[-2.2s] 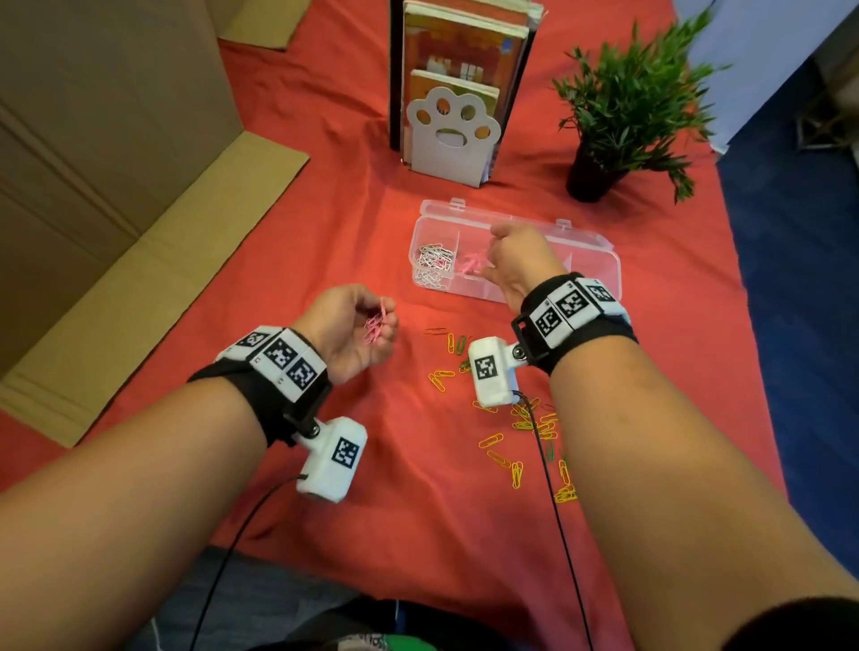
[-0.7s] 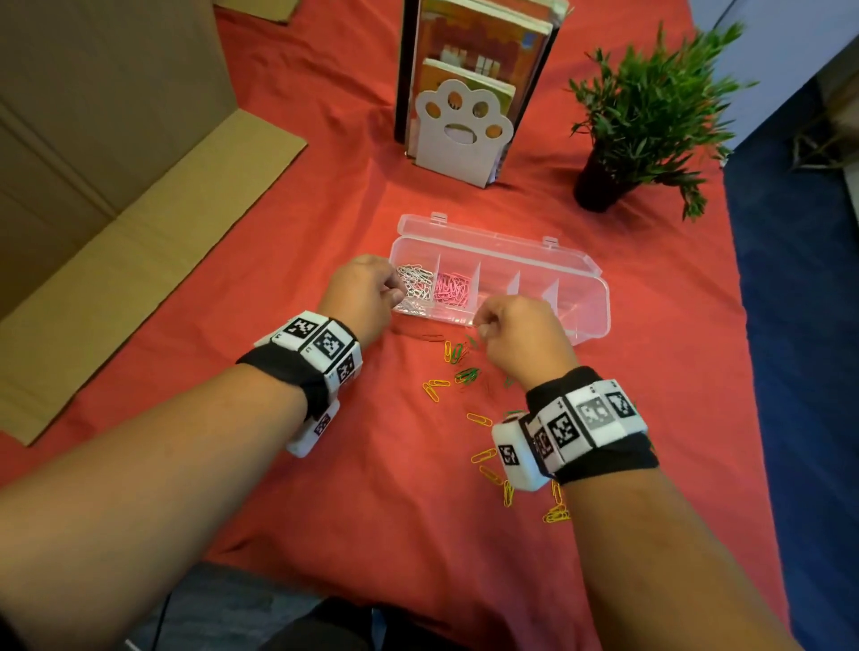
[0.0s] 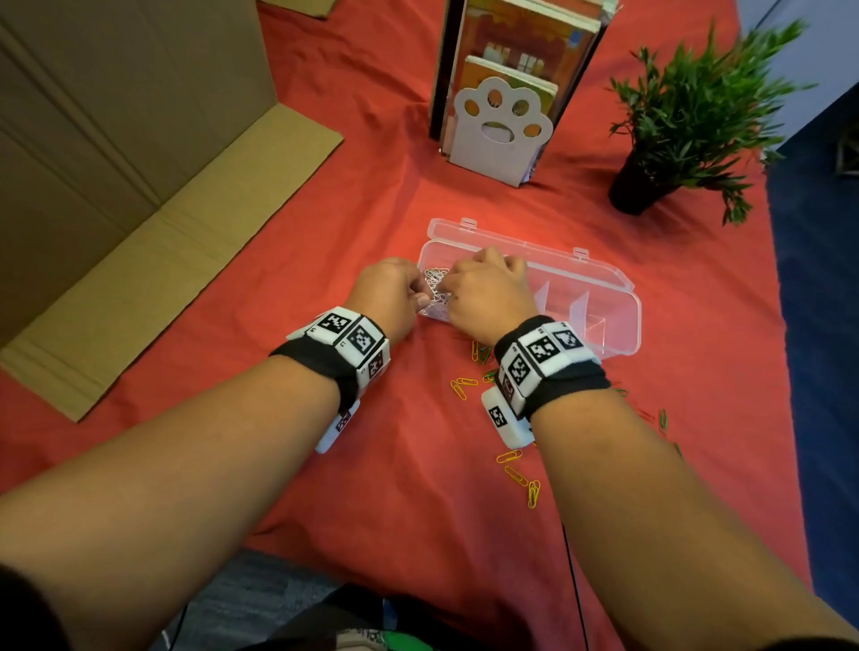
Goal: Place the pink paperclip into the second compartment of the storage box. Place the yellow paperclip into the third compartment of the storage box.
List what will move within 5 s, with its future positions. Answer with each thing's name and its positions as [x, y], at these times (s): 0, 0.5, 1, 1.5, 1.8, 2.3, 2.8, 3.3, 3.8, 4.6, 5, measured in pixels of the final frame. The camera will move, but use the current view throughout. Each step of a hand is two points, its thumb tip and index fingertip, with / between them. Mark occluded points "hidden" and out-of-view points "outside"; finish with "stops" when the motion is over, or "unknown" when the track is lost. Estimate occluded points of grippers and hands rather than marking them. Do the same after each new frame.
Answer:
left hand: [421, 298]/[425, 297] [422, 296]/[427, 298] [423, 294]/[428, 298] [430, 300]/[424, 261] [430, 299]/[425, 265] [431, 298]/[424, 264] [440, 308]/[433, 298] [463, 266]/[455, 248] [389, 362]/[392, 344] [515, 471]/[525, 450] [504, 454]/[518, 447]
right hand: [445, 296]/[444, 302] [460, 296]/[446, 303] [486, 297]/[455, 280] [453, 296]/[429, 299] [446, 298]/[430, 300] [467, 286]/[447, 281] [537, 289]/[506, 274] [606, 424]/[585, 412] [562, 508]/[595, 482] [524, 486]/[550, 474] [588, 489]/[587, 490]

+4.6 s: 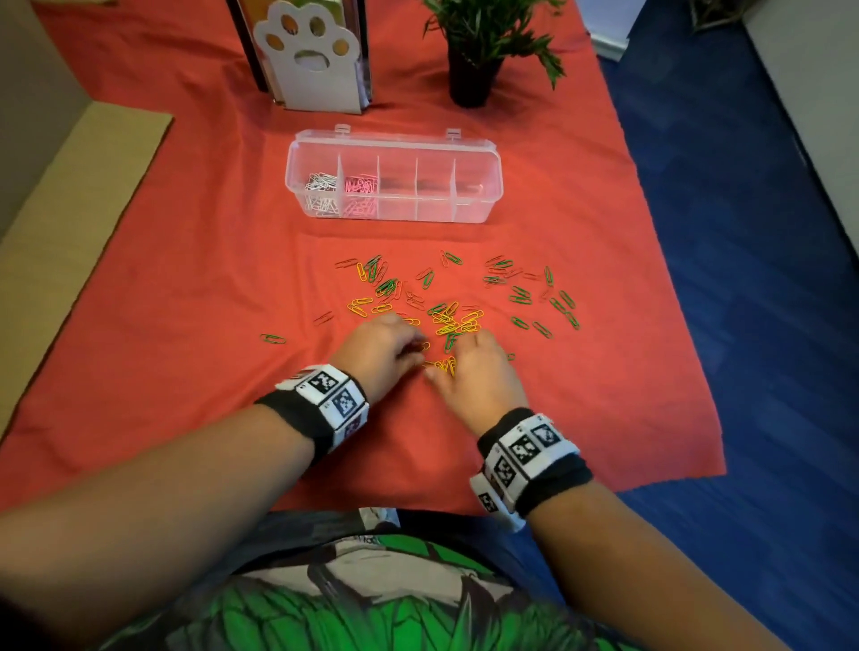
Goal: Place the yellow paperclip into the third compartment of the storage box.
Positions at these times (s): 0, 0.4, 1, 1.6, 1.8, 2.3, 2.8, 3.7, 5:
bunch of yellow paperclips: hidden [487, 348] [486, 326] [486, 304] [503, 319] [483, 312] [466, 306] [505, 318] [508, 330]
left hand: [420, 358]/[427, 339] [408, 348]/[422, 339] [404, 306]/[402, 318] [404, 323]/[407, 328] [363, 313]/[389, 311] [366, 303]/[363, 292] [345, 301]/[350, 290] [378, 272]/[384, 293] [385, 300]/[399, 298]
right hand: [433, 368]/[456, 352] [491, 352]/[486, 351] [483, 328]/[471, 316] [491, 317]/[482, 302] [502, 297]/[494, 298] [458, 317]/[446, 306] [474, 309]/[455, 298] [494, 299]/[491, 298] [499, 314]/[489, 306]

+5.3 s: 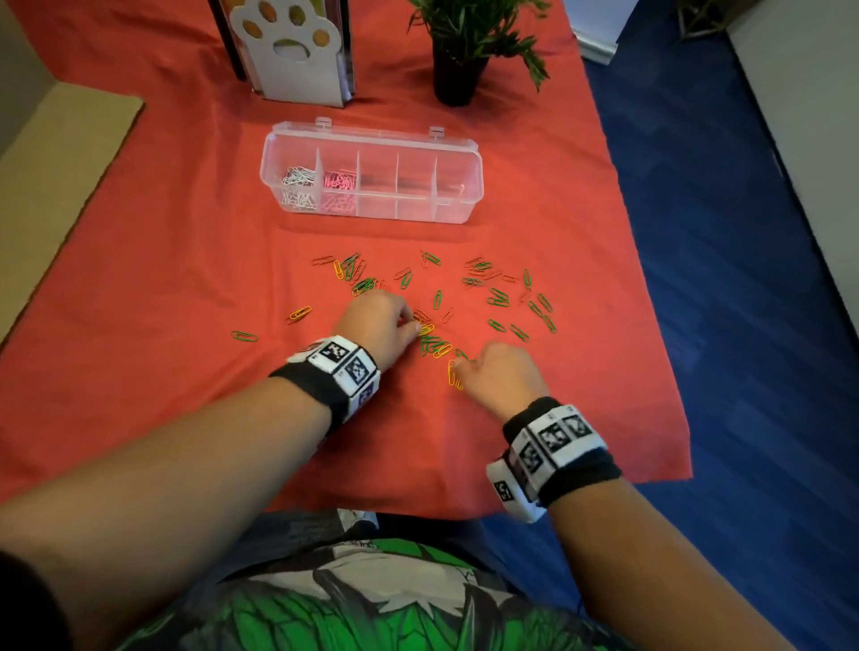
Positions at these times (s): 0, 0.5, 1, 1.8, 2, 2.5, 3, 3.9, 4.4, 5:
bunch of yellow paperclips: hidden hidden hidden hidden hidden hidden hidden hidden [270, 282] [292, 320]
bunch of yellow paperclips: [483, 348] [481, 374] hidden hidden hidden hidden hidden hidden [384, 291] [402, 271]
left hand: [420, 322]/[409, 318] [401, 312]/[405, 321] [407, 307]/[403, 321] [386, 298]/[385, 296] [402, 308]/[404, 297] [386, 304]/[390, 310] [280, 260]/[285, 276] [320, 288]/[316, 279] [252, 255]/[257, 262] [295, 314]/[281, 320]
right hand: [459, 358]/[484, 372] [463, 356]/[465, 362] [454, 348]/[454, 346] [481, 313]/[469, 315] [461, 319]/[458, 326] [427, 339]/[431, 338] [377, 275]/[369, 279] [361, 292]/[366, 288] [373, 261]/[361, 271] [320, 309]/[323, 304]

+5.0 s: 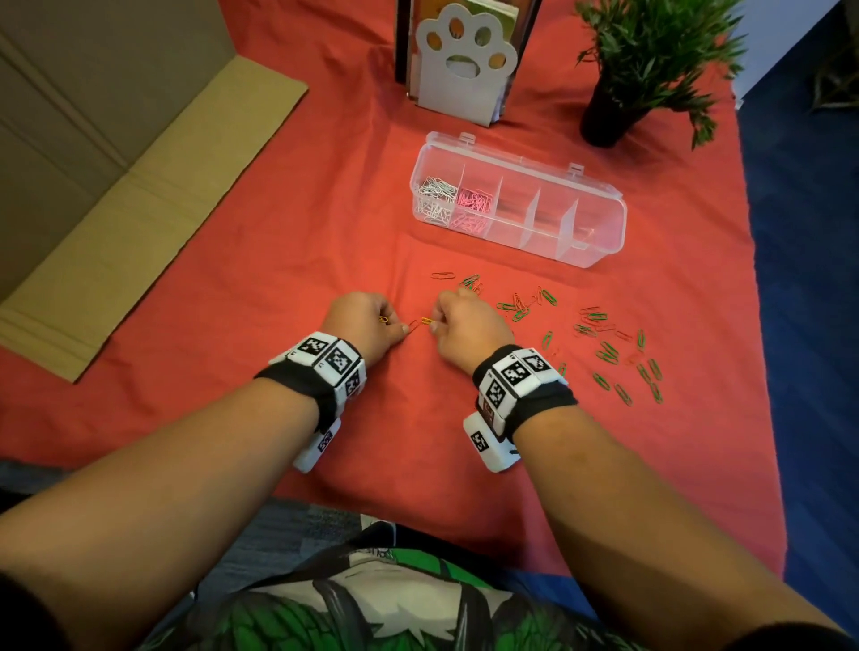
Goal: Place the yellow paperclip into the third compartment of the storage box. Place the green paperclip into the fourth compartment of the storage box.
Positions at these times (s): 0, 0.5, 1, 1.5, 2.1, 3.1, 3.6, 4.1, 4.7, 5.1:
bunch of yellow paperclips: [385, 319] [430, 260] [513, 214] [504, 227] stops
bunch of yellow paperclips: [532, 309] [554, 296] [614, 306] [558, 209] [516, 212] hidden hidden hidden hidden hidden
left hand: [410, 324]/[395, 326] [440, 226]/[458, 237] [545, 159]/[544, 162] [462, 186]/[486, 160] [517, 180]/[516, 173] [409, 295]/[410, 283] [422, 327]/[428, 317] [522, 383]/[536, 365] [523, 377]/[527, 359] [522, 376]/[526, 371]
right hand: [434, 323]/[437, 319] [534, 279]/[547, 268] [621, 275]/[606, 276] [555, 188]/[551, 178] [592, 226]/[574, 208] [563, 366]/[561, 348] [536, 370]/[537, 366] [584, 409]/[586, 411] [594, 397]/[599, 402] [637, 383]/[641, 384]

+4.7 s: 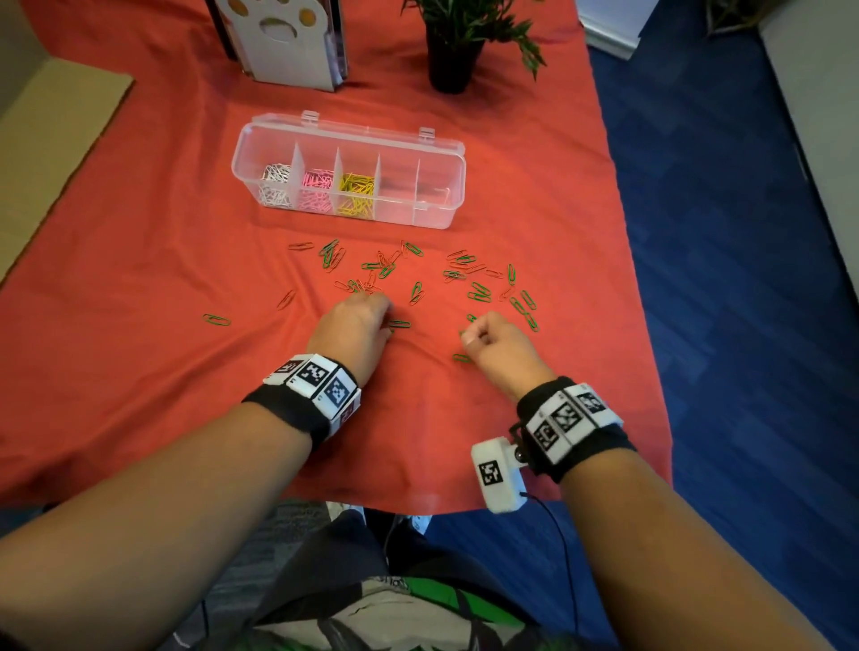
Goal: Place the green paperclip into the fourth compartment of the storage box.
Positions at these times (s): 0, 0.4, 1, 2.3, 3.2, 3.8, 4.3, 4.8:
bunch of green paperclips: hidden hidden hidden hidden [220, 329] [217, 312] [214, 298] [236, 297]
left hand: [389, 330]/[392, 312] [387, 329]/[395, 324] [404, 311]/[409, 314] [461, 357]/[449, 349] [221, 289]/[220, 313] [211, 324]/[209, 319] [224, 277]/[228, 287] [262, 312]/[253, 312]
right hand: [464, 336]/[465, 339] [496, 313]/[496, 312] [476, 301]/[482, 292] [497, 328]/[506, 315] [462, 320]/[471, 310] [475, 319]/[495, 309] [495, 289]/[482, 311] [486, 336]/[497, 325]

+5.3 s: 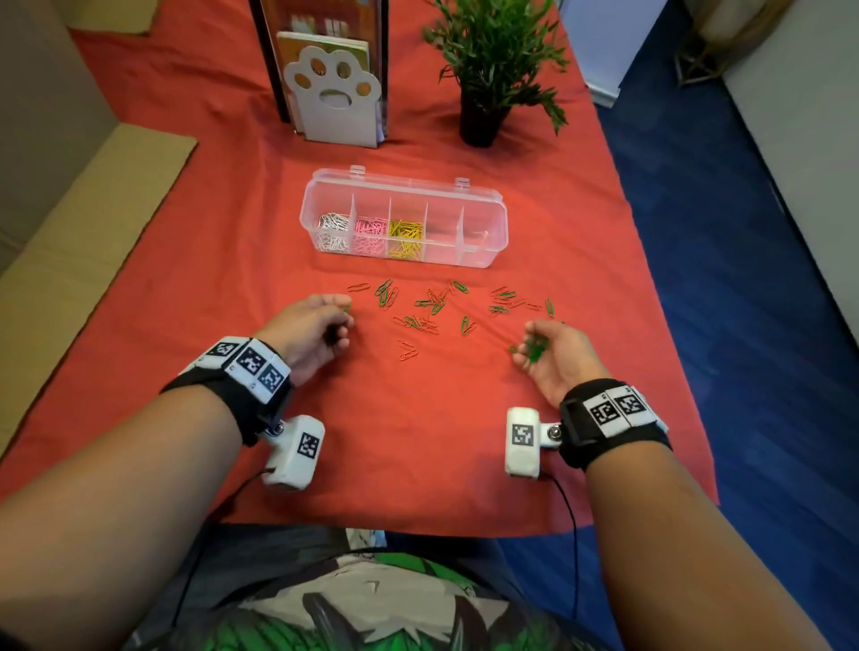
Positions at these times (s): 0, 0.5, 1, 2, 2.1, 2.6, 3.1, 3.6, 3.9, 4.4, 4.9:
bunch of green paperclips: [331, 334] hidden hidden [353, 318] [352, 318] [359, 315] [367, 312] [374, 309] [377, 322] [373, 301] [370, 276]
bunch of green paperclips: [536, 349] [510, 331] [485, 313] hidden hidden hidden [498, 321] hidden hidden hidden [470, 281]
left hand: [343, 318]/[348, 301] [391, 289]/[381, 279] [370, 286]/[367, 289] [354, 315]/[359, 293] [350, 317]/[360, 293] [361, 280]/[359, 294] [382, 294]/[375, 302] [368, 287]/[399, 288] [397, 282]/[399, 295] [413, 302]/[404, 308] [380, 272]/[383, 281]
right hand: [529, 328]/[529, 327] [509, 346]/[514, 340] [462, 290]/[460, 288] [445, 305]/[435, 305] [452, 300]/[441, 300] [465, 289]/[469, 276] [486, 304]/[480, 294] [460, 323]/[466, 309] [460, 324]/[467, 309] [460, 312]/[456, 316] [464, 260]/[465, 268]

